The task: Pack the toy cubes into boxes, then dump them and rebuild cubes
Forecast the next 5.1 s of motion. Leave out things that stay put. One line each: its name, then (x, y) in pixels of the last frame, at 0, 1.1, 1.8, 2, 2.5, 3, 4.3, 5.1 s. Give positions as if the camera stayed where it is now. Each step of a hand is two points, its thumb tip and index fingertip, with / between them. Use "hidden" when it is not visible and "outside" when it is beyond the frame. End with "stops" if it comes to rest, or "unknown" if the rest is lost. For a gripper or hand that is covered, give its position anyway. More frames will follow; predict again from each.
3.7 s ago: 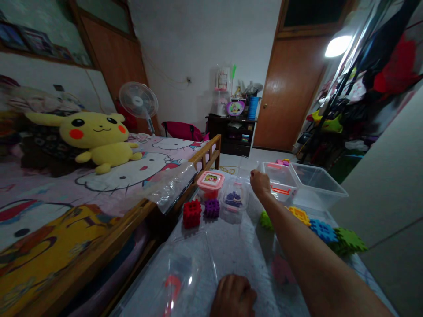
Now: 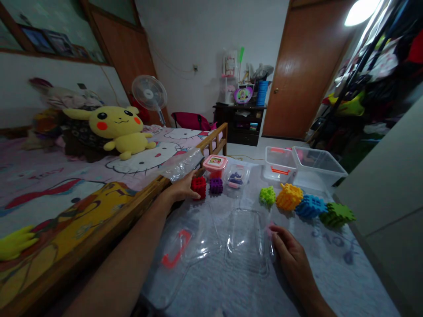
red interlocking toy cube pieces: (199, 188) (198, 188) (199, 192) (200, 193) (201, 193) (198, 189) (243, 202) (258, 233)
left hand: (200, 197)/(200, 172) (201, 201)/(201, 185) (202, 205)/(205, 190) (202, 205)/(205, 190) (202, 206)/(207, 191) (201, 201)/(204, 185) (252, 220)/(250, 197) (249, 252)/(261, 216)
right hand: (272, 234)/(269, 229) (277, 208)/(275, 201) (204, 197)/(200, 180) (204, 197)/(200, 183) (205, 197)/(203, 186) (201, 195)/(200, 184) (247, 213)/(243, 198) (256, 243)/(252, 226)

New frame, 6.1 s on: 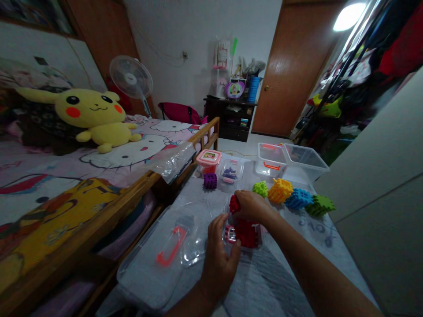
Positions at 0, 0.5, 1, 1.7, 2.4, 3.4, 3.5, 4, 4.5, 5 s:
left hand: (234, 239)/(227, 217) (236, 240)/(227, 217) (238, 243)/(228, 218) (238, 243)/(229, 218) (237, 243)/(230, 218) (238, 244)/(236, 224) stops
right hand: (237, 213)/(236, 203) (238, 218)/(237, 204) (253, 227)/(247, 223) (246, 219)/(245, 224) (253, 235)/(251, 238) (248, 235)/(249, 235) (250, 231)/(249, 229) (250, 239)/(245, 209) (256, 235)/(246, 222) (252, 241)/(243, 223)

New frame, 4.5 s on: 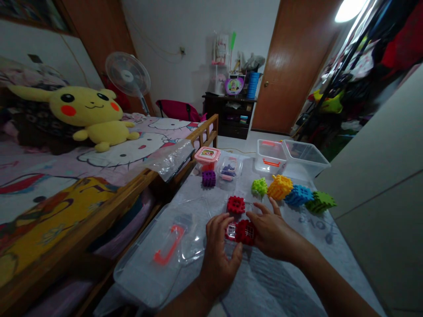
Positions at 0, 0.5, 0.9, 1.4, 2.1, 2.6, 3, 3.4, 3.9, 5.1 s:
clear rectangular plastic lid: (194, 231) (194, 231) (194, 231) (194, 231) (194, 231) (194, 231) (194, 231) (194, 231) (198, 231) (257, 242)
left hand: (236, 243)/(234, 221) (236, 243)/(234, 221) (238, 244)/(235, 222) (240, 244)/(238, 224) (243, 247)/(246, 238) (244, 251)/(249, 238) (239, 242)/(238, 225) (188, 228)/(180, 210) (175, 223)/(177, 204) (284, 250)/(276, 240)
right hand: (255, 233)/(245, 219) (251, 238)/(242, 221) (248, 235)/(242, 218) (255, 234)/(243, 223) (237, 209)/(238, 203) (245, 210)/(242, 202) (271, 214)/(266, 205) (271, 222)/(267, 218) (271, 223)/(266, 219) (282, 235)/(278, 235)

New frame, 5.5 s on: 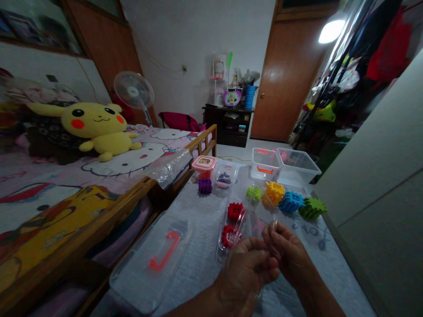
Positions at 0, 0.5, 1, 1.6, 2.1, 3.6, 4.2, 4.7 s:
clear rectangular plastic box: (237, 229) (237, 229) (237, 229) (237, 229) (239, 230) (234, 229) (229, 226) (228, 226)
clear rectangular plastic lid: (246, 247) (241, 228) (242, 224) (240, 225) (239, 226) (235, 226) (230, 222) (229, 223)
red interlocking toy cube pieces: (233, 225) (233, 225) (233, 225) (233, 225) (233, 226) (229, 224) (224, 221) (224, 220)
left hand: (272, 254)/(265, 248) (232, 225)/(228, 212) (224, 220)/(225, 207) (225, 215)/(227, 217) (228, 213)/(226, 213) (226, 215)/(222, 213) (220, 208)/(219, 200) (211, 205)/(209, 201)
right hand: (272, 232)/(273, 238) (265, 220)/(261, 215) (258, 223)/(258, 211) (258, 223)/(258, 216) (258, 224)/(257, 217) (250, 226)/(255, 232) (244, 223)/(251, 230) (243, 222)/(249, 229)

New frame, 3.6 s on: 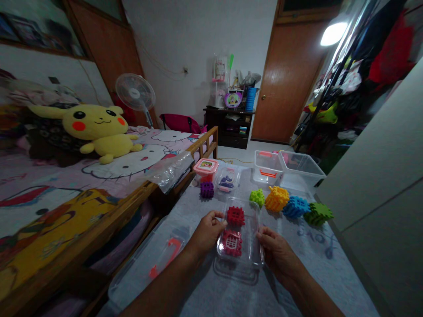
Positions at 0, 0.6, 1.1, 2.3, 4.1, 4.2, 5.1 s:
clear rectangular plastic box: (239, 237) (233, 233) (232, 233) (232, 234) (233, 234) (233, 234) (228, 232)
clear rectangular plastic lid: (240, 233) (234, 229) (233, 230) (234, 231) (233, 231) (233, 231) (229, 229)
red interlocking toy cube pieces: (233, 232) (228, 228) (227, 227) (227, 227) (227, 228) (227, 228) (223, 225)
purple interlocking toy cube: (207, 190) (207, 190) (207, 190) (206, 190) hidden hidden (199, 200)
left hand: (230, 221)/(225, 219) (223, 214)/(222, 205) (214, 211)/(212, 207) (209, 186)/(208, 184) unknown
right hand: (255, 234)/(261, 240) (249, 231)/(255, 237) (248, 229)/(254, 237) (249, 231)/(253, 239) (255, 219)/(257, 225) (254, 220)/(257, 225) (243, 227)/(249, 235)

